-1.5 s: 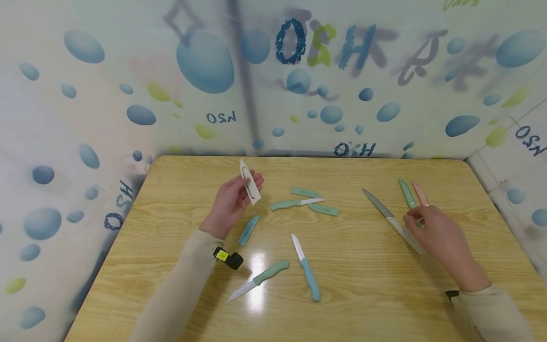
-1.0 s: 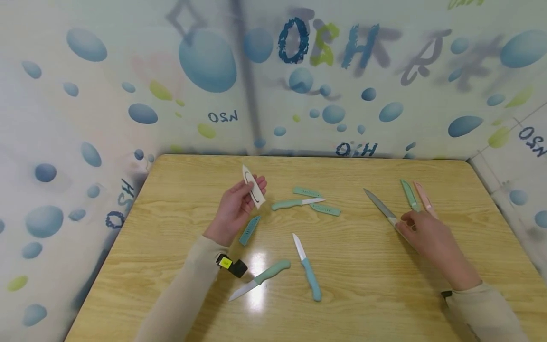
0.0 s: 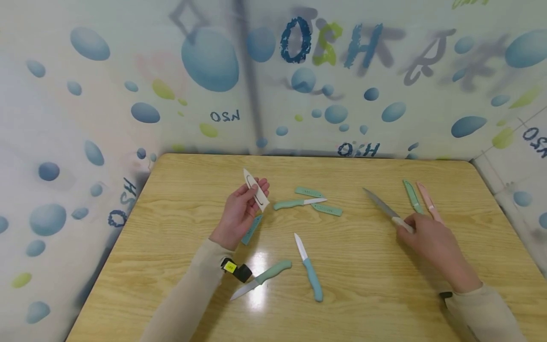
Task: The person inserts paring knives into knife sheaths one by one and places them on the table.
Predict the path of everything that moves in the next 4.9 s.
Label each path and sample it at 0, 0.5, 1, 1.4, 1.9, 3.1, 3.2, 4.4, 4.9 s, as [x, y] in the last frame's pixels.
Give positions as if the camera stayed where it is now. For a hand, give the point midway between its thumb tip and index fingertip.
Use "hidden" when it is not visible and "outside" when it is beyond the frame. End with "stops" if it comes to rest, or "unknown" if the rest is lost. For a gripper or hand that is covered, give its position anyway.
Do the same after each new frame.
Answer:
cream knife sheath: [256, 190] [258, 190] [258, 191] [261, 192] [267, 194] [276, 194] [278, 196] [283, 199] [285, 201]
cream-handled steel knife: [397, 219] [395, 215] [382, 222] [366, 228] [343, 236] [330, 235] [328, 232] [321, 228] [319, 226]
left hand: [252, 182] [253, 181] [253, 182] [254, 183] [261, 184] [268, 185] [271, 187] [281, 191] [284, 194]
right hand: [397, 228] [394, 219] [379, 226] [363, 234] [342, 245] [328, 242] [326, 239] [320, 233] [317, 230]

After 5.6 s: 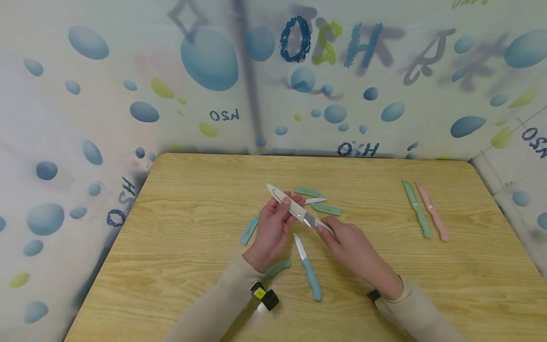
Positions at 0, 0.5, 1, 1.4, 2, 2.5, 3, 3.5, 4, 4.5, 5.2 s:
cream knife sheath: [287, 201] [288, 202] [291, 204] [292, 205] [290, 206] [314, 200] [362, 187] [389, 190] [397, 192] stops
cream-handled steel knife: [316, 223] [314, 221] [313, 220] [313, 220] [312, 222] [336, 216] [376, 207] [401, 209] stops
left hand: [285, 195] [286, 197] [289, 197] [290, 198] [288, 199] [280, 196] [258, 194] [247, 193] [243, 193] [235, 192] [247, 202]
right hand: [314, 228] [312, 227] [310, 224] [310, 224] [312, 225] [334, 220] [372, 218] [399, 219] [403, 219] [402, 216] [378, 216]

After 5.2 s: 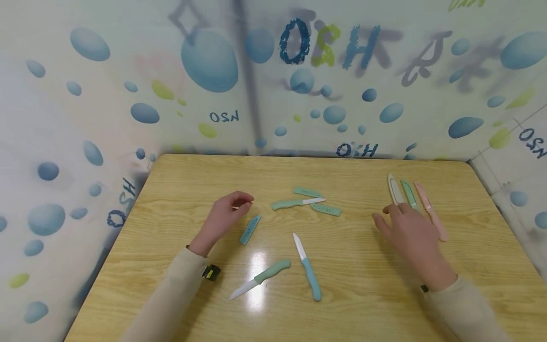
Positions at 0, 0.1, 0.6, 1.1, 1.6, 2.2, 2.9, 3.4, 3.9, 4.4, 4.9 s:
blue knife sheath: [250, 230] [250, 230] [250, 230] [253, 223] [253, 217] [254, 207] [252, 199] [253, 201] [253, 204] [259, 203] [265, 204]
blue-handled paring knife: [307, 266] [307, 266] [307, 266] [307, 266] [307, 266] [307, 266] [306, 265] [310, 263] [322, 256] [330, 242] [331, 241]
left hand: [247, 202] [248, 205] [249, 220] [247, 226] [250, 218] [253, 199] [247, 192] [248, 192] [247, 193] [251, 193] [260, 195]
right hand: [377, 216] [373, 219] [353, 230] [350, 230] [339, 236] [311, 254] [305, 267] [309, 266] [318, 257] [324, 244] [325, 242]

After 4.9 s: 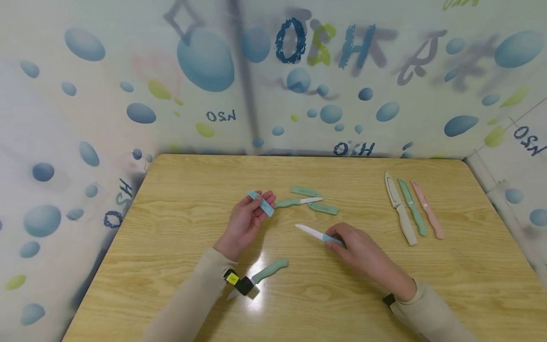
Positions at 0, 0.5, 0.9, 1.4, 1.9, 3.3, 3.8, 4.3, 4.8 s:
blue knife sheath: [262, 203] [271, 206] [275, 207] [278, 207] [281, 209] [291, 213] [293, 215] stops
blue-handled paring knife: [328, 239] [327, 234] [324, 235] [320, 237] [318, 237] [313, 236] stops
left hand: [257, 194] [266, 197] [270, 197] [274, 198] [276, 200] [287, 207] [291, 208] stops
right hand: [322, 241] [320, 239] [317, 237] [313, 240] [311, 241] [306, 239] stops

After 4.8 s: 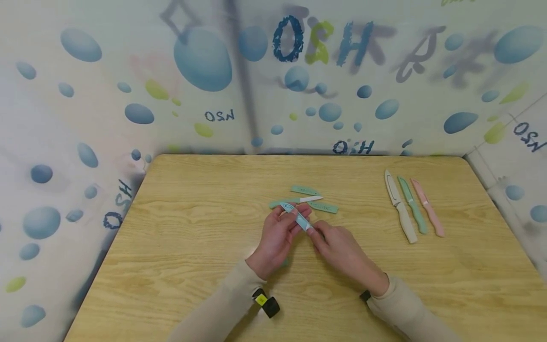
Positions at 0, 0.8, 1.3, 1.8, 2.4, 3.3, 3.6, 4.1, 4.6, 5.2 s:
blue knife sheath: [297, 216] [314, 209] [362, 194] [403, 189] [431, 188] stops
blue-handled paring knife: [311, 232] [329, 227] [373, 212] [413, 205] [441, 204] stops
left hand: [292, 208] [288, 203] [271, 202] [247, 198] [236, 197] [229, 196] [226, 195] [229, 192] [256, 181] [289, 173]
right hand: [306, 234] [326, 230] [370, 216] [409, 209] [439, 208] [441, 210] [442, 210] [441, 204] [415, 207] [399, 216]

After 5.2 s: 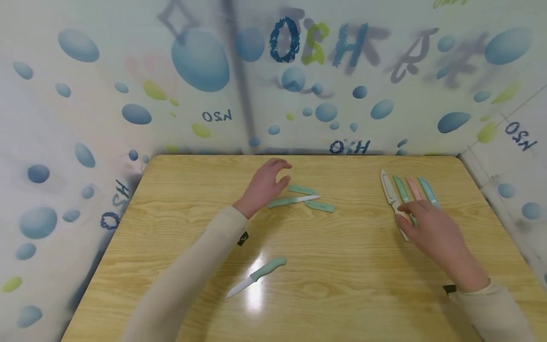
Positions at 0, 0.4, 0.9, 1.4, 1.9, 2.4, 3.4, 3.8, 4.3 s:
green knife sheath: [302, 190] [302, 190] [307, 191] [308, 190] [300, 178] [289, 177] [257, 193] [242, 198] [233, 199]
left hand: [286, 173] [294, 178] [304, 188] [303, 190] [293, 178] [288, 176] [252, 184] [237, 187] [226, 190]
right hand: [394, 215] [385, 220] [381, 224] [379, 224] [375, 224] [364, 225] [345, 231] [327, 237] [298, 250]

